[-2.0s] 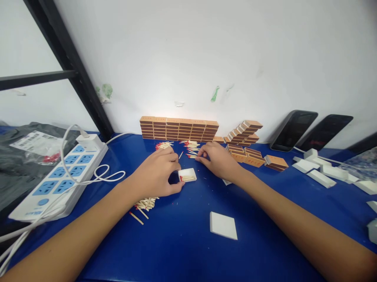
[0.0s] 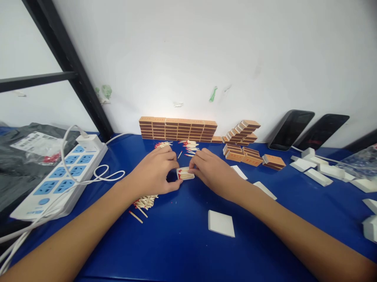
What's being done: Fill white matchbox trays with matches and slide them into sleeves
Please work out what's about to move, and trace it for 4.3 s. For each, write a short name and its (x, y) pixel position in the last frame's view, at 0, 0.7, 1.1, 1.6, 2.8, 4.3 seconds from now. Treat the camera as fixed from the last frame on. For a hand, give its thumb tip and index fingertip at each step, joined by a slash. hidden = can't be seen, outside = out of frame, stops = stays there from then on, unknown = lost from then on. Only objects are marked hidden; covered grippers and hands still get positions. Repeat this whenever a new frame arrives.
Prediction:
small bunch of red-tipped matches: hidden hidden (190, 156) (189, 157) (185, 171) hidden
right hand: (190, 168)/(192, 173) (178, 154)/(182, 159) (194, 157)/(196, 158) (194, 156)/(195, 157) (190, 166)/(191, 168) (192, 155)/(193, 155)

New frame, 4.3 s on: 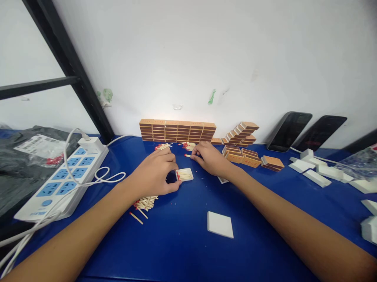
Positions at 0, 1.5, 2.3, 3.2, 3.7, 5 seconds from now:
small bunch of red-tipped matches: (188, 156) (189, 160) (182, 170) hidden hidden hidden
small bunch of red-tipped matches: hidden hidden hidden (192, 154) (193, 156) (182, 167)
right hand: (192, 156)/(193, 156) (193, 159)/(194, 159) (186, 164)/(186, 165) (195, 154)/(196, 156) (199, 151)/(197, 154) (185, 164)/(187, 167)

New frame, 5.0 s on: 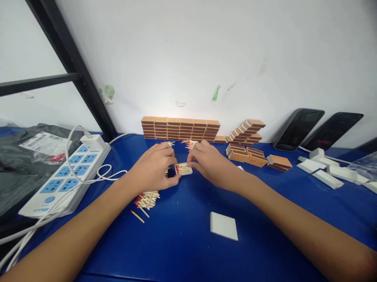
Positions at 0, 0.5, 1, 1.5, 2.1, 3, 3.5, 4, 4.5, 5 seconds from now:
small bunch of red-tipped matches: hidden (193, 150) (193, 153) (194, 155) (192, 157) (183, 162) (183, 162) (183, 162) (183, 165) hidden
right hand: (188, 162)/(189, 166) (193, 154)/(192, 152) (197, 153)/(197, 153) (199, 155)/(200, 157) (196, 154)/(198, 157) (188, 159)/(189, 162) (188, 159)/(189, 161) (188, 160)/(189, 161) (187, 163)/(187, 164) (197, 151)/(198, 149)

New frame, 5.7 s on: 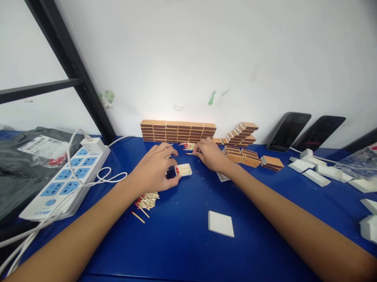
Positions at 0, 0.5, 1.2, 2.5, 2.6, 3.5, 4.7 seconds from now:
small bunch of red-tipped matches: (190, 154) (187, 153) (188, 156) (182, 167) hidden hidden hidden
small bunch of red-tipped matches: hidden hidden hidden hidden hidden (191, 152) (186, 158)
right hand: (194, 151)/(194, 154) (192, 151)/(192, 154) (191, 155)/(191, 154) (184, 162)/(185, 164) (189, 155)/(189, 155) (195, 151)/(195, 154) (189, 155)/(190, 159)

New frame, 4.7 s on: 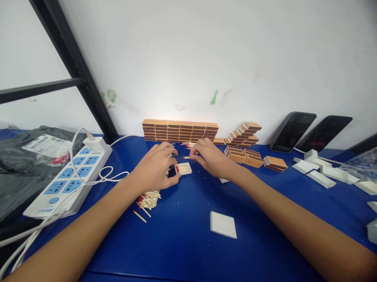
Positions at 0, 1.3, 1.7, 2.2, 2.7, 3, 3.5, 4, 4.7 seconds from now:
right hand: (190, 155)/(191, 159) (195, 151)/(194, 151) (195, 153)/(196, 156) (193, 152)/(194, 155) (195, 151)/(198, 157) (196, 153)/(197, 159) (194, 151)/(195, 157) (191, 157)/(193, 160) (193, 157)/(194, 161)

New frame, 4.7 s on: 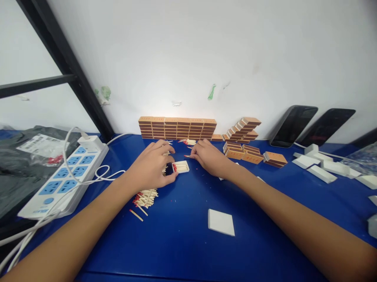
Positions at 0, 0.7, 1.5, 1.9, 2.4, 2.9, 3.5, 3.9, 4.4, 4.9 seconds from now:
small bunch of red-tipped matches: (188, 157) (181, 165) hidden hidden hidden hidden hidden hidden hidden hidden
small bunch of red-tipped matches: hidden hidden (193, 147) (192, 147) (192, 148) (191, 148) (190, 149) (189, 151) (181, 164) (181, 166)
right hand: (191, 154)/(192, 158) (182, 162)/(184, 166) (194, 149)/(195, 148) (198, 146)/(195, 146) (200, 146)/(199, 149) (199, 147)/(198, 151) (195, 148)/(196, 151) (195, 149)/(195, 152) (186, 163)/(187, 166) (187, 165)/(188, 169)

